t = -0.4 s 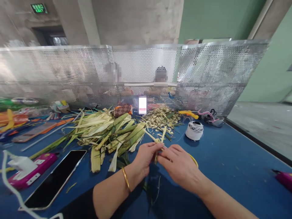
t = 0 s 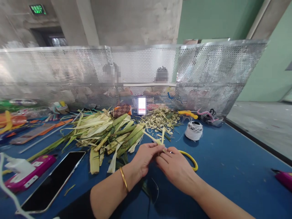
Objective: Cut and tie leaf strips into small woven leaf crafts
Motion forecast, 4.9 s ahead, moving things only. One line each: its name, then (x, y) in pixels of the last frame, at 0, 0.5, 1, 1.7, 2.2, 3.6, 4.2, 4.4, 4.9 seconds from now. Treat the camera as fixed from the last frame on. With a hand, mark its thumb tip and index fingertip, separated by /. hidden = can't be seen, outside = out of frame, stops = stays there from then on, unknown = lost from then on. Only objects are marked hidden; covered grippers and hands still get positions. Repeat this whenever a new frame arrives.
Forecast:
crossed pale green leaf strips: (161, 145) (160, 145) (159, 145) (165, 151) (169, 155) (160, 148) (159, 142) (160, 144) (159, 144)
left hand: (168, 149)/(166, 150) (166, 144)/(164, 148) (163, 139)/(162, 146) (168, 150)/(166, 153) (173, 155)/(169, 161) (164, 144)/(162, 149) (164, 145)/(163, 146) (166, 147)/(163, 145) (165, 143)/(163, 146)
right hand: (157, 161)/(156, 164) (157, 173)/(159, 180) (169, 147)/(168, 142) (172, 137)/(167, 144) (169, 142)/(171, 149) (167, 150)/(169, 159) (164, 156)/(160, 159) (163, 159)/(161, 167) (167, 148)/(167, 154)

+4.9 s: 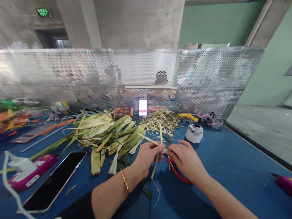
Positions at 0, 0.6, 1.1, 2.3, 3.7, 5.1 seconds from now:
crossed pale green leaf strips: (161, 146) (161, 148) (169, 157) (172, 158) (163, 150) (171, 159)
left hand: (167, 145)/(164, 147) (160, 142)/(166, 148) (173, 157)/(170, 163) (177, 160)/(173, 169) (168, 150)/(166, 153) (179, 162)/(171, 172)
right hand: (168, 150)/(169, 155) (194, 127)/(180, 134) (171, 143)/(175, 152) (171, 147)/(172, 152) (170, 152)/(170, 160) (167, 151)/(171, 159)

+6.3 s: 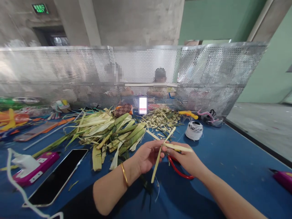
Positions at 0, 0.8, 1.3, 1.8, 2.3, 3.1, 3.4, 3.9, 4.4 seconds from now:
crossed pale green leaf strips: (163, 144) (165, 148) (161, 143) (161, 145) (159, 141) (160, 141) (168, 144) (170, 149) (160, 145)
left hand: (163, 142)/(166, 144) (168, 145)/(169, 148) (160, 139)/(165, 143) (164, 142)/(163, 145) (164, 141)/(161, 140) (166, 142)/(161, 141) (171, 148)/(169, 144) (172, 150)/(173, 150) (164, 143)/(163, 143)
right hand: (166, 148)/(167, 155) (166, 151)/(170, 157) (168, 149)/(168, 141) (167, 150)/(165, 154) (162, 154)/(168, 164) (165, 145)/(169, 156) (169, 142)/(169, 144) (170, 142)/(173, 146) (166, 151)/(171, 162)

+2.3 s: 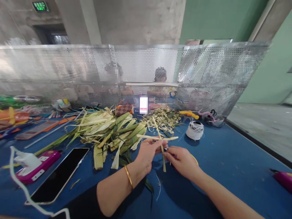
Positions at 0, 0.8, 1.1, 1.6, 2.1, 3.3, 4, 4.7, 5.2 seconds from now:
crossed pale green leaf strips: (161, 140) (162, 140) (169, 143) (172, 148) (162, 144) (165, 146) (166, 147) (162, 143) (170, 146)
left hand: (166, 140)/(163, 139) (168, 141)/(162, 140) (173, 147)/(170, 143) (173, 149)/(175, 150) (165, 142)/(165, 142) (163, 145)/(170, 145) (173, 148)/(172, 146) (165, 143)/(162, 143) (174, 149)/(174, 154)
right hand: (164, 153)/(170, 163) (167, 144)/(170, 155) (171, 141)/(171, 143) (172, 141)/(174, 145) (167, 150)/(172, 161) (171, 149)/(166, 152) (167, 151)/(165, 155) (167, 150)/(161, 152) (173, 143)/(173, 149)

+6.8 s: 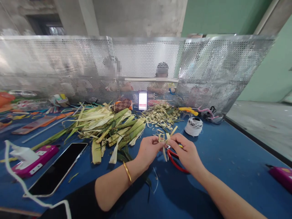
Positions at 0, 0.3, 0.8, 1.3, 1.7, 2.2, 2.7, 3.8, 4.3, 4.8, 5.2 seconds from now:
crossed pale green leaf strips: (165, 142) (166, 143) (169, 148) (175, 155) (173, 152) (169, 148) (161, 142) (161, 141) (166, 149) (170, 154) (169, 149)
left hand: (168, 142)/(168, 144) (167, 145)/(167, 148) (165, 152)/(170, 157) (173, 160)/(174, 169) (177, 157)/(173, 167) (175, 151)/(174, 159) (169, 143)/(167, 147) (166, 138)/(163, 141) (176, 150)/(172, 154) (179, 154)/(175, 161) (176, 148)/(174, 154)
right hand: (169, 140)/(170, 148) (169, 142)/(173, 152) (170, 141)/(167, 146) (173, 136)/(179, 146) (173, 133)/(174, 141) (171, 136)/(173, 142) (164, 153)/(160, 154) (167, 143)/(168, 150) (170, 140)/(167, 140) (168, 142)/(171, 146) (173, 133)/(175, 137)

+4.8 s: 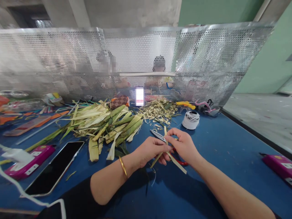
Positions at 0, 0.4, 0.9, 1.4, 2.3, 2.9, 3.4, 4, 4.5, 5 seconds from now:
crossed pale green leaf strips: (167, 148) (165, 144) (168, 146) (157, 132) (161, 135) (164, 139) (165, 147) (166, 147) (160, 138) (167, 143)
left hand: (175, 148)/(171, 155) (172, 142)/(170, 148) (174, 145)/(169, 153) (164, 133)/(162, 134) (165, 134)/(160, 139) (168, 135)/(163, 143) (175, 147)/(166, 156) (172, 144)/(169, 151) (163, 132)/(162, 139) (172, 143)/(169, 151)
right hand: (165, 136)/(167, 140) (170, 127)/(171, 131) (167, 131)/(172, 138) (158, 142)/(160, 150) (166, 136)/(169, 146) (166, 132)/(168, 141) (165, 138)/(166, 142) (172, 130)/(170, 129) (180, 121)/(176, 127) (168, 131)/(169, 135)

